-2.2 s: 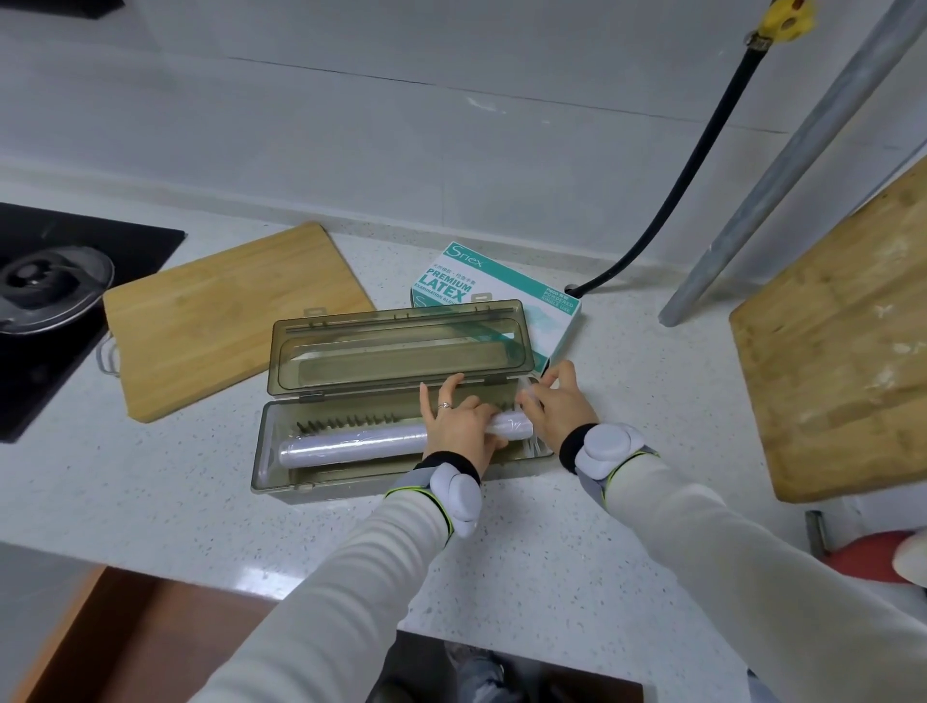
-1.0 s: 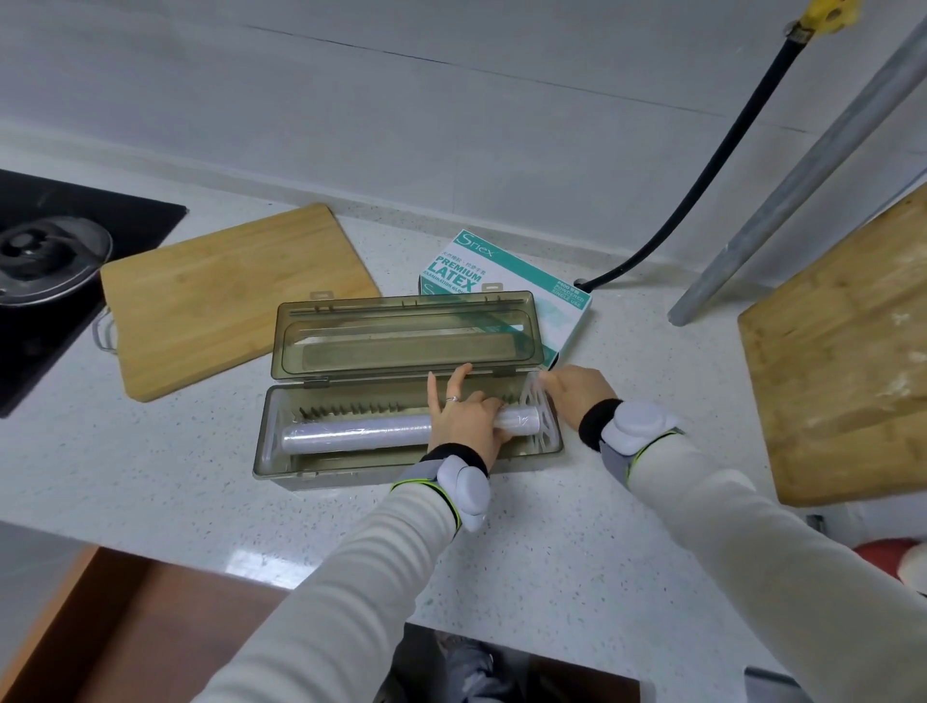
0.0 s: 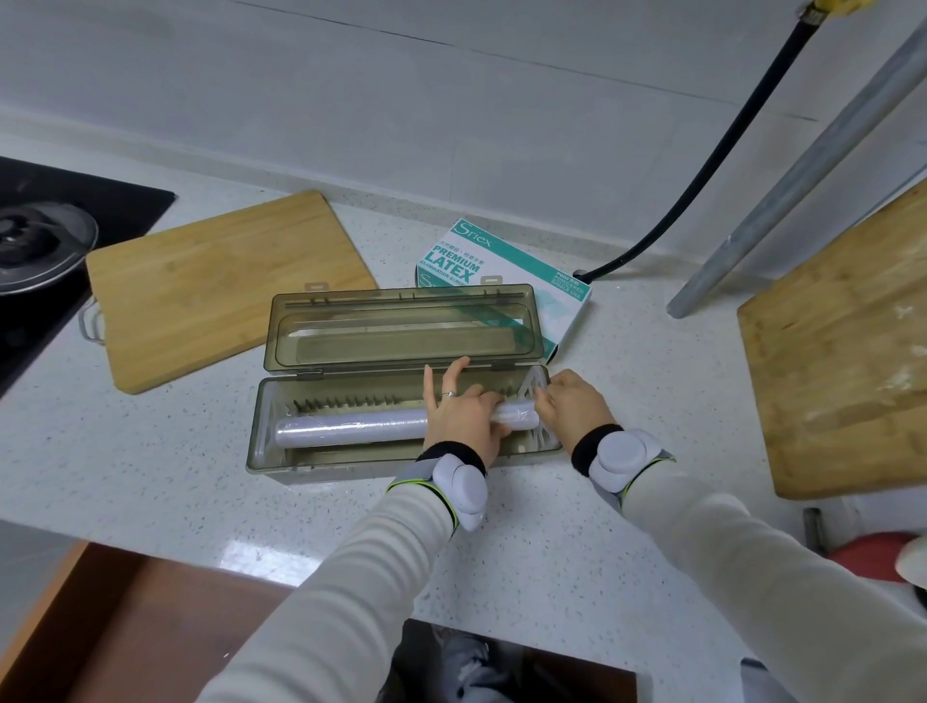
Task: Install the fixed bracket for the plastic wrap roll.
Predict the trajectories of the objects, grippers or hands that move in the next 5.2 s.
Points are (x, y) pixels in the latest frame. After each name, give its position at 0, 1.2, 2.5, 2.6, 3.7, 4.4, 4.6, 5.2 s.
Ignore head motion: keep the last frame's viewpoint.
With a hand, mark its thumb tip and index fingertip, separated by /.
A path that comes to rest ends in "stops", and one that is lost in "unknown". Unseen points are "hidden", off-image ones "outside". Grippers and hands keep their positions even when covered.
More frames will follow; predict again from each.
right hand: (539, 385)/(548, 399) (535, 360)/(544, 363) (542, 363)/(554, 362) (549, 366)/(555, 373) (533, 364)/(548, 359) (527, 363)/(545, 362) (527, 358)/(548, 355) (526, 387)/(541, 398)

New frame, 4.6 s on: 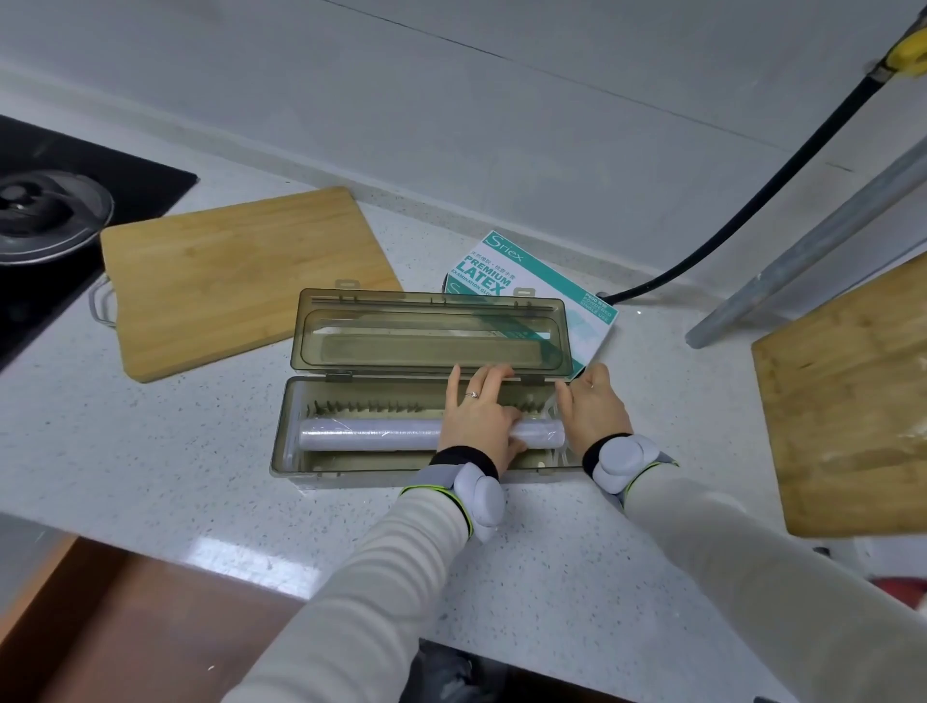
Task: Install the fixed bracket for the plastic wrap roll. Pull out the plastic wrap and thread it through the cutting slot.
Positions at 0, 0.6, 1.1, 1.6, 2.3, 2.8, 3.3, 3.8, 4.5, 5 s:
translucent white roll bracket: (561, 431) (574, 427) (583, 434) (583, 437) stops
left hand: (526, 433)/(519, 417) (530, 434)/(522, 414) (526, 436)/(521, 409) (443, 401)/(435, 380) (388, 414)/(386, 411) (359, 399)/(373, 403) (340, 426)/(326, 384) (356, 418)/(338, 414) (336, 420)/(327, 424) (331, 411)/(326, 414)
right hand: (558, 378)/(577, 376) (555, 407)/(569, 419) (561, 411)/(584, 435) (526, 385)/(517, 389) (492, 402)/(483, 404) (471, 400)/(461, 402) (424, 402)/(412, 399) (368, 418)/(363, 404) (366, 434)/(365, 433) (418, 424)/(417, 431)

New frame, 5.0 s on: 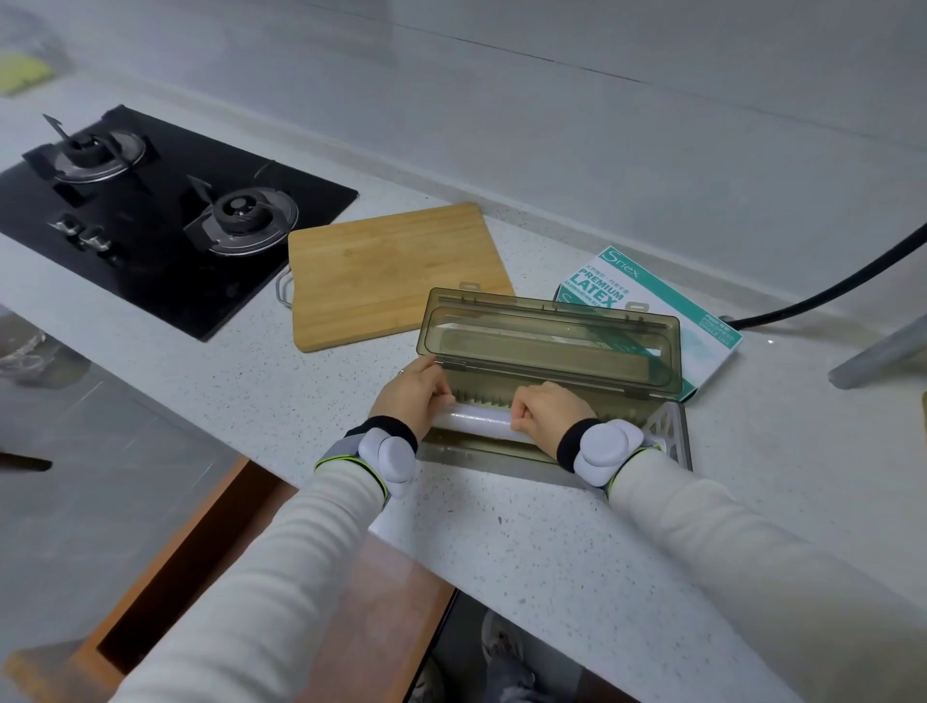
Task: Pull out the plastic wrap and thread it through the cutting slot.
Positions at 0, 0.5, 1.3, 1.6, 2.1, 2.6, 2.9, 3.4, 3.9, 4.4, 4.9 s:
left hand: (444, 392)/(440, 395) (446, 387)/(439, 390) (442, 380)/(437, 383) (440, 377)/(436, 381) (440, 370)/(434, 375) (437, 359)/(433, 362) (439, 350)/(432, 353) (441, 341)/(435, 343) (443, 339)/(434, 340) (452, 339)/(450, 340) (452, 333)/(446, 338)
right hand: (518, 417)/(517, 423) (553, 434)/(558, 432) (633, 428)/(630, 434) (643, 425)/(639, 427) (652, 423)/(652, 426) (663, 407)/(665, 411) (662, 403)/(665, 403) (660, 391)/(667, 394) (654, 383)/(660, 387) (650, 391)/(656, 390) (648, 377)/(651, 378)

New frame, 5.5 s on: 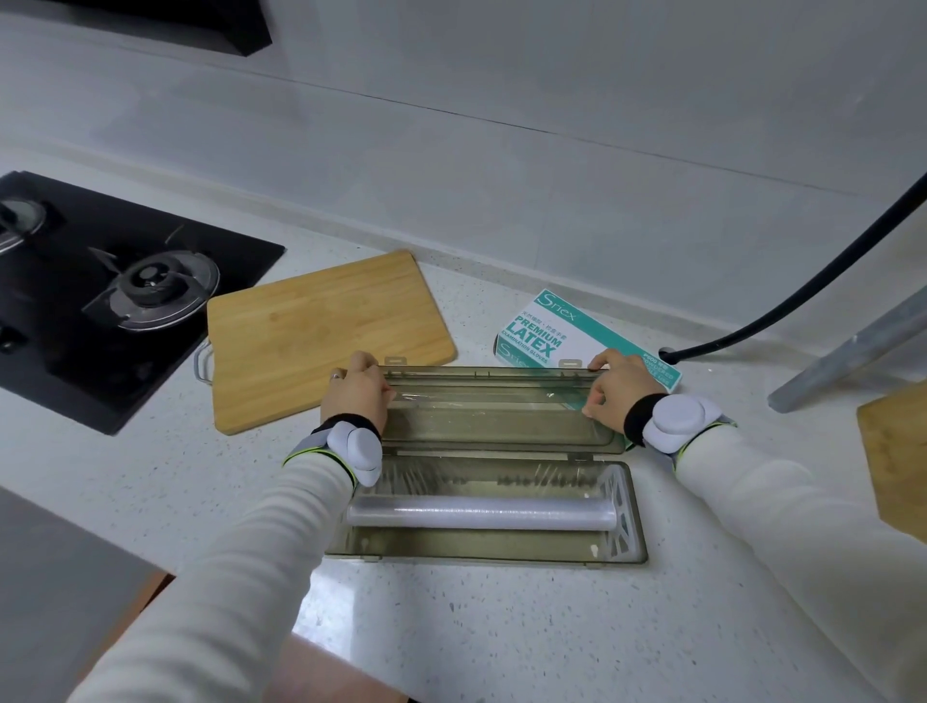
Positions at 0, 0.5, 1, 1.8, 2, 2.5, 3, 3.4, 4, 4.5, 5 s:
left hand: (384, 387)/(374, 392) (387, 389)/(375, 391) (392, 395)/(381, 400) (391, 406)/(376, 396) (377, 407)/(384, 404) (362, 411)/(385, 415) (461, 419)/(477, 411) (470, 423)/(481, 409) (477, 430)/(484, 411) (476, 429)/(482, 412) (471, 429)/(473, 410)
right hand: (588, 398)/(589, 395) (586, 395)/(589, 381) (585, 399)/(590, 396) (582, 404)/(588, 408) (581, 405)/(587, 409) (581, 408)/(588, 410) (581, 408)/(588, 409) (582, 407)/(588, 400) (608, 399)/(596, 393) (582, 416)/(566, 416) (589, 416)/(590, 419)

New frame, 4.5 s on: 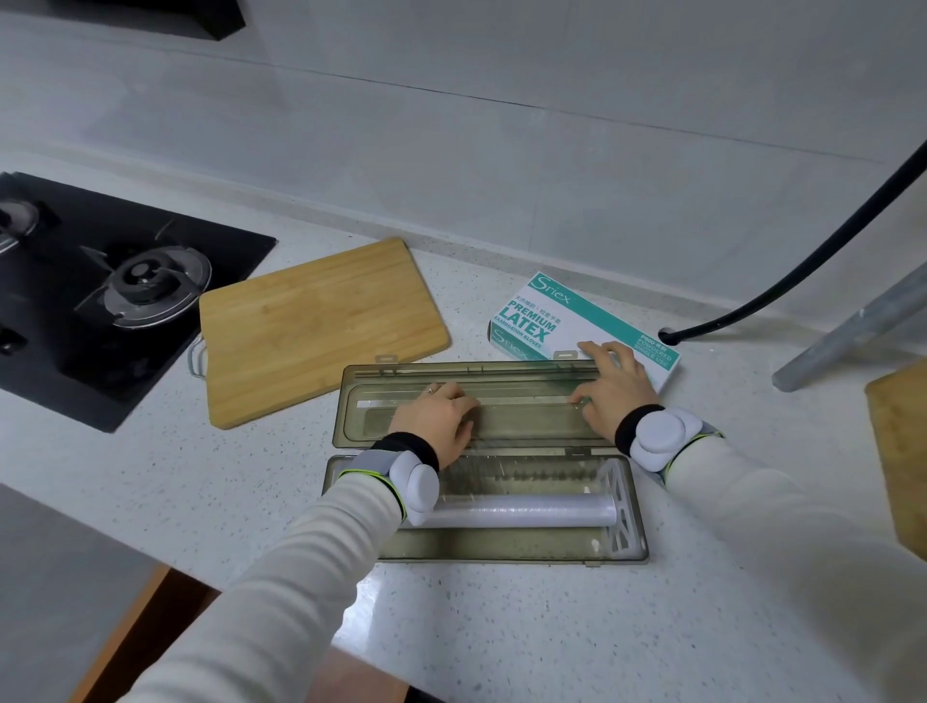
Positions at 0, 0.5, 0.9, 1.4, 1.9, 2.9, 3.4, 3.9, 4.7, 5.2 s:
left hand: (469, 417)/(475, 399) (463, 417)/(467, 398) (464, 418)/(467, 401) (460, 420)/(463, 402) (424, 411)/(418, 402) (489, 443)/(477, 399) (497, 432)/(485, 400) (508, 423)/(477, 392) (482, 408)/(470, 392) (477, 422)/(468, 401)
right hand: (577, 400)/(562, 401) (585, 400)/(586, 404) (596, 388)/(596, 388) (507, 413)/(497, 406) (507, 412)/(499, 407) (507, 385)/(501, 369) (485, 367)/(496, 368) (481, 371)/(494, 371) (482, 379)/(485, 369) (479, 396)/(484, 377)

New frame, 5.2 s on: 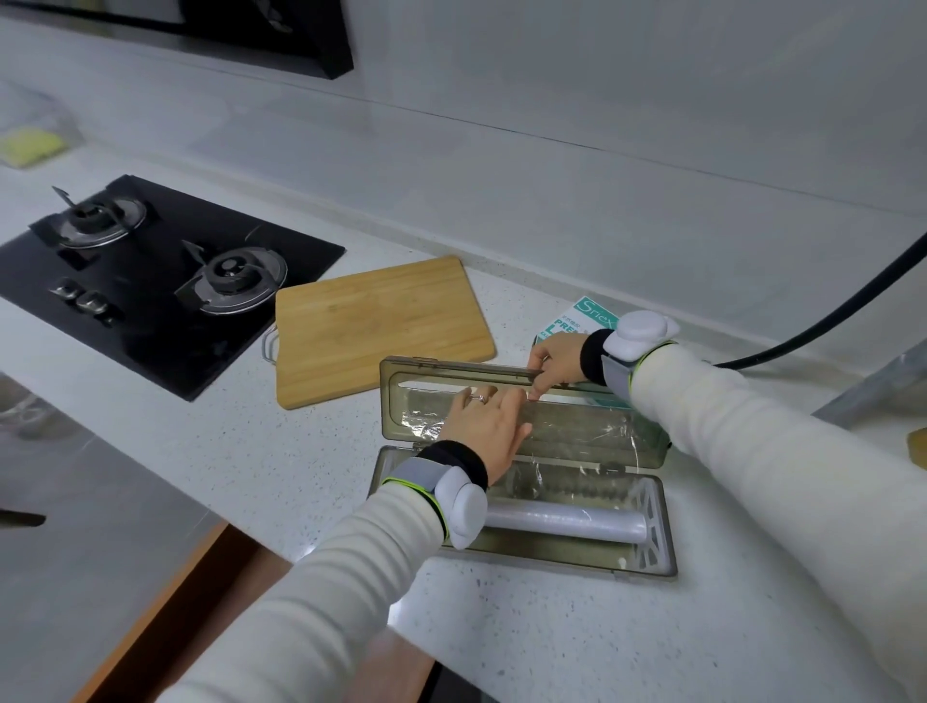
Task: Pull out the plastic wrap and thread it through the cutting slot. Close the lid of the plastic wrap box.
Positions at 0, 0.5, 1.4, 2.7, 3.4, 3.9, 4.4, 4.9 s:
translucent green plastic wrap box with hinged lid: (523, 464) (520, 474) (515, 508) (514, 526) (513, 526) (516, 522) stops
roll of plastic wrap: (521, 516) (518, 521) (518, 535) hidden hidden hidden hidden hidden
left hand: (523, 419)/(515, 401) (518, 445)/(522, 409) (508, 469)/(509, 420) (491, 539)/(514, 485) (503, 557)/(509, 506) (473, 518)/(501, 506) (468, 514)/(486, 502) (420, 489)/(418, 472)
right hand: (525, 397)/(531, 381) (525, 410)/(530, 389) (522, 481)/(534, 438) (521, 561)/(527, 525) (506, 553)/(524, 525) (502, 501)/(504, 486) (493, 497)/(505, 485) (496, 494)/(506, 483)

